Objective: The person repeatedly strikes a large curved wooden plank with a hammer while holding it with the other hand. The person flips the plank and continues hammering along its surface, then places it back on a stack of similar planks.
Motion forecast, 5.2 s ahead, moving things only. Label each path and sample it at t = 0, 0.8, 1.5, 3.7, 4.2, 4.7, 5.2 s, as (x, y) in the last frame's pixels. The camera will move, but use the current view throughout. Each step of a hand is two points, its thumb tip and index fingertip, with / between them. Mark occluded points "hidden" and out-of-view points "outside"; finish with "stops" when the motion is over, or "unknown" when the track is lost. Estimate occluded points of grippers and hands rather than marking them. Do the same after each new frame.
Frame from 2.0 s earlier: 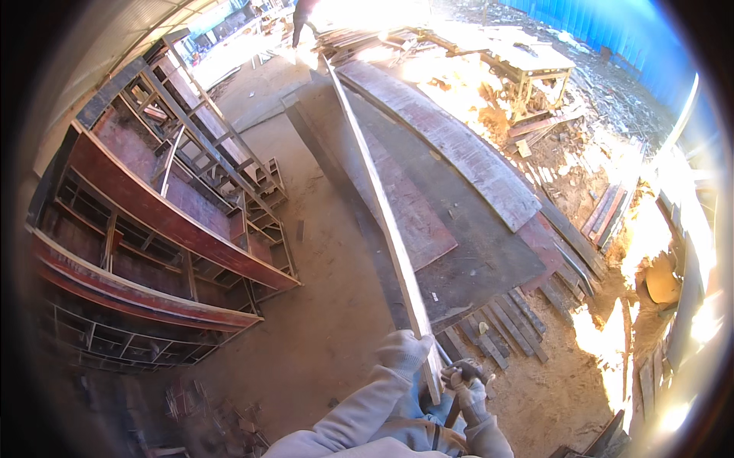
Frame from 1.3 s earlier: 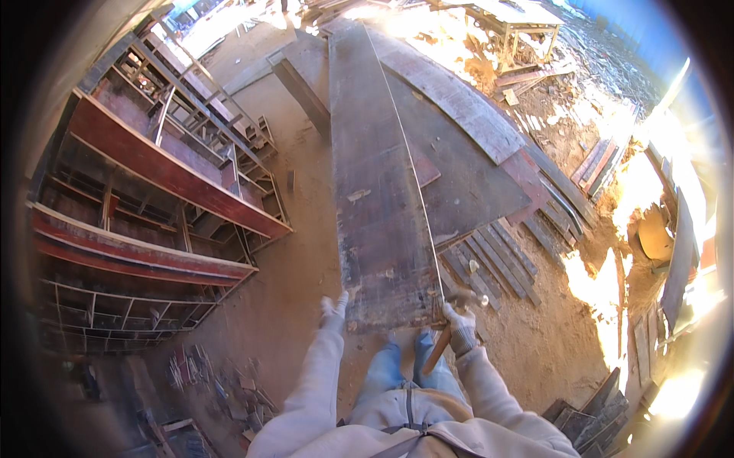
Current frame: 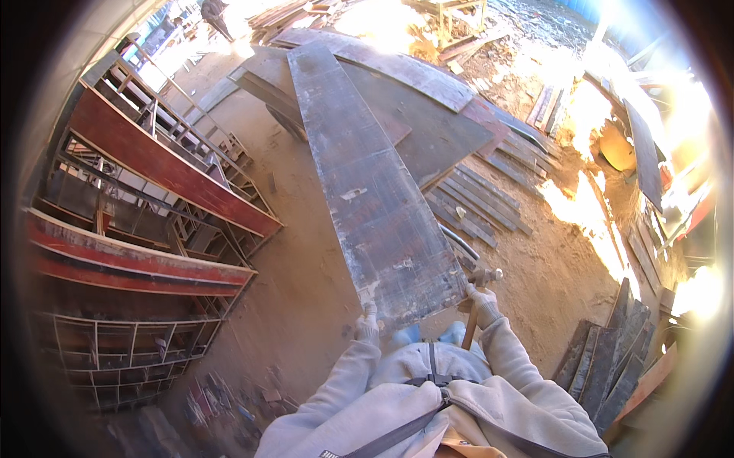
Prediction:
claw hammer with wooden handle: (476, 305) (515, 371) hidden (495, 416) (498, 329) (437, 194) (399, 171)
long dark gray plywood plank: (365, 189) (458, 250) (476, 289) (606, 342) stops
left hand: (371, 301)/(377, 319) (490, 353)/(492, 363) (392, 229)/(399, 241) (333, 355)/(335, 355) (346, 308)/(350, 310) (346, 226)/(347, 224) (339, 166)/(340, 176)
right hand: (469, 284)/(466, 289) (529, 347)/(522, 343) (548, 435)/(542, 436) (491, 406)/(487, 412) (485, 332)/(487, 334) (424, 188)/(426, 192) (402, 158)/(402, 163)

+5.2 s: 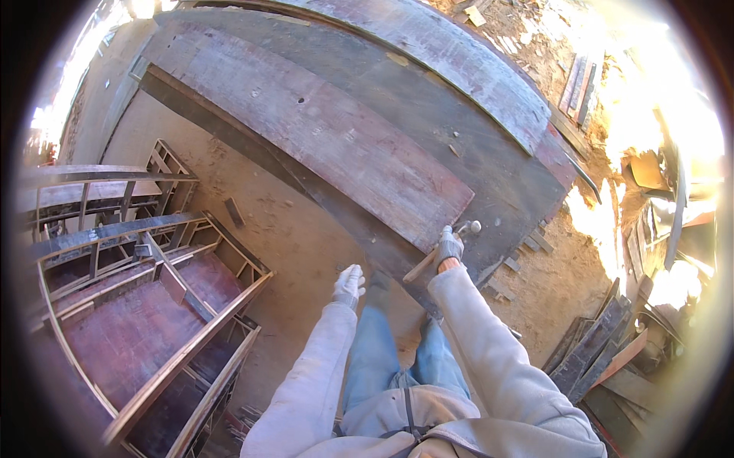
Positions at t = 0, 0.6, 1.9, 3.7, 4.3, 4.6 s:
claw hammer with wooden handle: (442, 248) (442, 253) (476, 345) (474, 270) (497, 283) (478, 290)
long reddish plywood plank with a hole: (321, 128) (315, 124) (384, 183) stops
left hand: (356, 265)/(355, 266) (380, 207)/(371, 221) (433, 296)/(465, 301) (322, 146)/(311, 125) (390, 256)/(387, 255) (408, 267)/(404, 271)
right hand: (446, 226)/(445, 232) (445, 229)/(446, 237) (475, 335)/(467, 353) (452, 276)/(461, 287) (508, 291)/(509, 291) (478, 305)/(486, 304)

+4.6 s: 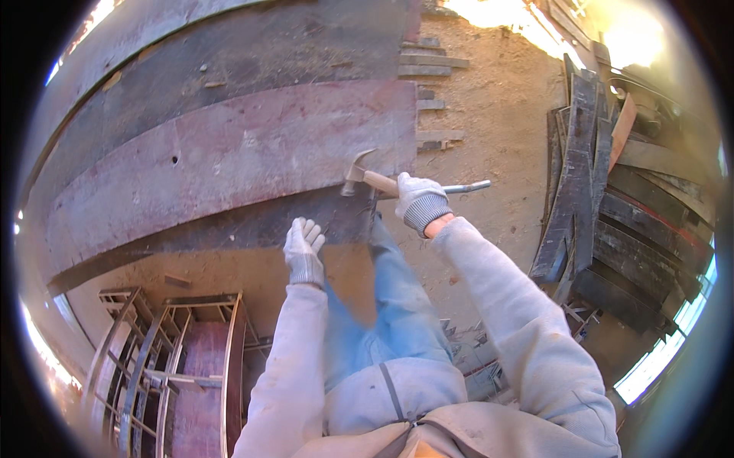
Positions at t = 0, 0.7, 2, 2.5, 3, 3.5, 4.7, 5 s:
claw hammer with wooden handle: (382, 182) (444, 154) (408, 175) (397, 162) (388, 152) (386, 167) (413, 159) (413, 195)
long reddish plywood plank with a hole: (224, 155) (246, 193) (225, 206) (226, 207) (232, 209) (237, 211) stops
left hand: (292, 220)/(301, 220) (340, 206)/(351, 201) (349, 217)/(359, 235) (348, 215)/(356, 237) (349, 221)/(359, 240) (352, 223)/(360, 243) (362, 220)/(371, 242) (362, 222)/(370, 238)
right hand: (394, 199)/(405, 189) (434, 168)/(432, 177) (416, 188)/(429, 198) (407, 181)/(422, 186) (411, 173)/(423, 172) (406, 180)/(416, 171) (417, 169)/(431, 182) (420, 210)/(433, 220)

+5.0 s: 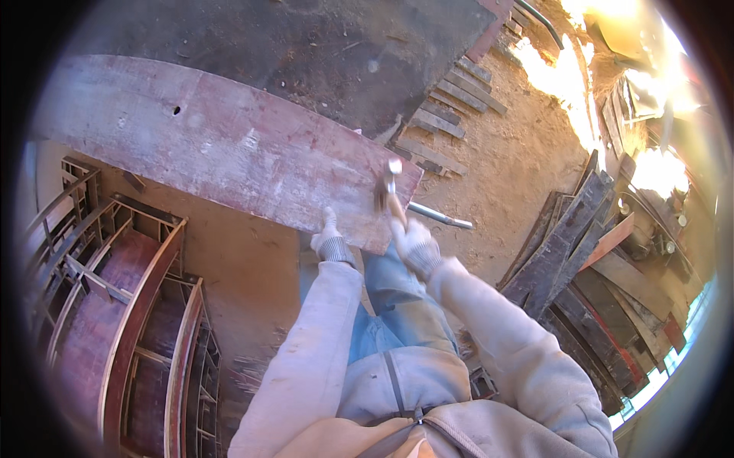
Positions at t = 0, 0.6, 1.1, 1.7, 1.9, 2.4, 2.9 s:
claw hammer with wooden handle: (395, 204) (498, 207) hidden hidden (676, 286) (432, 176) (366, 111)
long reddish plywood plank with a hole: (220, 137) (151, 176) hidden (134, 444) (192, 198) (208, 106) (225, 88)
left hand: (331, 206)/(331, 225) (317, 291)/(342, 275) unknown
right hand: (395, 221)/(402, 237) (500, 203)/(486, 213) unknown

